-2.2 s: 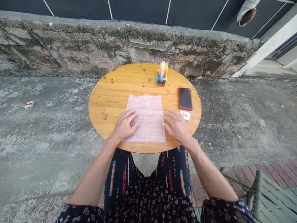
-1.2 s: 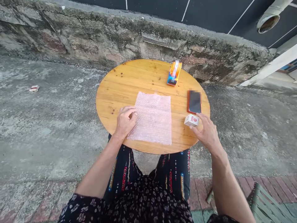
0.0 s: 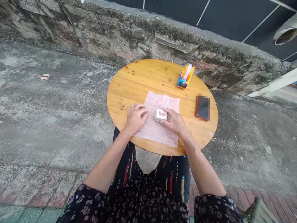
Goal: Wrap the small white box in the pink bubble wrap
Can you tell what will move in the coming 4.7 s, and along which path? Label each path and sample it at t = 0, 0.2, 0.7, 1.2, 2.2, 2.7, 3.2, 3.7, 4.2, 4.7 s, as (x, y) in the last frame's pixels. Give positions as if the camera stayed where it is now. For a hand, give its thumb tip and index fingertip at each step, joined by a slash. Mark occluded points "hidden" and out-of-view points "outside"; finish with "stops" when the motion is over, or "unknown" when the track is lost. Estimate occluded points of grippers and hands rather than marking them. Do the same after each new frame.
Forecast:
left hand: (146, 114)/(148, 113) (146, 114)/(148, 113) (146, 114)/(148, 113) (146, 115)/(148, 113) (146, 115)/(148, 112) (146, 115)/(148, 112) (146, 122)/(149, 120) (156, 139)/(159, 139) (155, 138)/(158, 139) (152, 135)/(155, 134)
right hand: (163, 121)/(161, 109) (162, 121)/(161, 110) (164, 123)/(163, 110) (163, 121)/(162, 109) (164, 122)/(164, 109) (165, 125)/(167, 113) (161, 141)/(159, 141) (163, 142)/(160, 133) (182, 145)/(184, 135) (168, 139)/(162, 136)

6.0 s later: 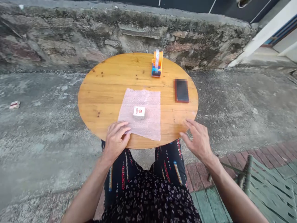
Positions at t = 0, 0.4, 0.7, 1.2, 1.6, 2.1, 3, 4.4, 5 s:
pink bubble wrap sheet: (141, 114) (140, 109) (139, 105) (139, 104) (140, 104) (140, 106) (139, 107) (139, 114) (139, 112)
left hand: (128, 131)/(131, 130) (129, 124)/(131, 124) (132, 119)/(133, 117) (134, 113)/(136, 112) (135, 113)/(136, 112) (136, 113)/(136, 114) (136, 113)/(136, 114) (135, 132)/(137, 134) (136, 128)/(137, 129)
right hand: (182, 131)/(183, 121) (145, 135)/(143, 119) (147, 116)/(146, 116) (146, 110)/(145, 111) (145, 109)/(145, 110) (146, 109)/(146, 110) (146, 110)/(145, 111) (146, 119)/(136, 111) (145, 116)/(140, 107)

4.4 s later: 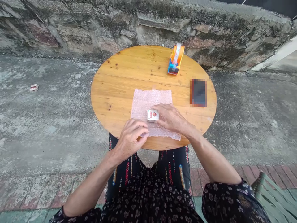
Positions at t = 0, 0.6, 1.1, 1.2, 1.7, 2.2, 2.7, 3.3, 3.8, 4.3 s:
pink bubble wrap sheet: (153, 113) (153, 112) (154, 106) (155, 106) (154, 106) (155, 105) (153, 105) (154, 105) stops
left hand: (146, 132)/(148, 134) (148, 128)/(150, 130) (149, 112)/(150, 112) (149, 111)/(150, 111) (149, 110)/(149, 110) (149, 110)/(148, 108) (127, 113)/(125, 111) (137, 118)/(135, 119) (143, 117)/(139, 117) (144, 115)/(143, 114)
right hand: (158, 119)/(150, 109) (159, 117)/(155, 106) (165, 113)/(163, 106) (166, 112)/(164, 106) (174, 110)/(174, 102) (158, 120)/(149, 116) (158, 119)/(149, 116) (157, 119)/(151, 116) stops

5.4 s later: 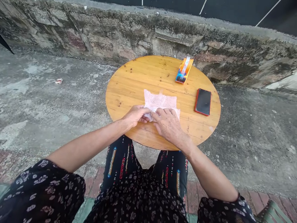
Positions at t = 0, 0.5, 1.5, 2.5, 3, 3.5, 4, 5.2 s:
left hand: (151, 111)/(151, 111) (154, 111)/(152, 111) (154, 116)/(159, 116) (159, 119)/(160, 120) (157, 119)/(161, 119) (157, 120)/(162, 120) (159, 120)/(161, 121) (161, 119)/(160, 123)
right hand: (156, 121)/(153, 116) (160, 121)/(156, 119) (168, 117)/(161, 116) (187, 120)/(185, 117) (177, 120)/(177, 120) (171, 117)/(175, 122) (171, 120)/(172, 124) (171, 117)/(172, 120)

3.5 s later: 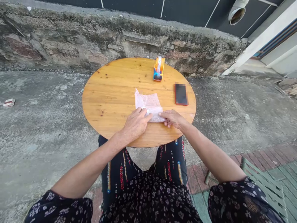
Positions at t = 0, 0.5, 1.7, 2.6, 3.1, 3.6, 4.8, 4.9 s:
pink bubble wrap sheet: (148, 107) (149, 107) (150, 106) (150, 106) (143, 106) stops
left hand: (145, 119)/(149, 118) (147, 119)/(149, 120) (148, 118)/(148, 121) (145, 117)/(146, 117) (144, 118)/(146, 118) (145, 119)/(147, 119) (138, 115)/(141, 114) (142, 115)/(142, 114)
right hand: (157, 114)/(162, 117) (158, 116)/(159, 119) (157, 114)/(158, 116) (155, 112)/(155, 115) (148, 112)/(148, 116) (147, 113)/(147, 117) (145, 116)/(143, 116) (146, 116)/(144, 116)

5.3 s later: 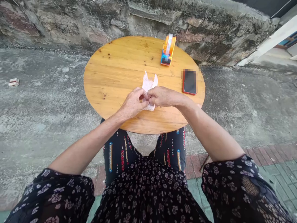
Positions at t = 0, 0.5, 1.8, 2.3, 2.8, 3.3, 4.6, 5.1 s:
left hand: (148, 102)/(147, 101) (148, 103)/(147, 103) (147, 93)/(150, 95) (146, 94)/(149, 95) (146, 95)/(153, 93) (148, 91)/(151, 91) (147, 91)/(152, 92) (145, 95)/(150, 94)
right hand: (153, 102)/(152, 105) (159, 96)/(156, 98) (153, 104)/(149, 103) (152, 104)/(149, 103) (152, 104)/(149, 102) (153, 103)/(149, 102) (151, 108)/(149, 101) (151, 106)/(149, 101)

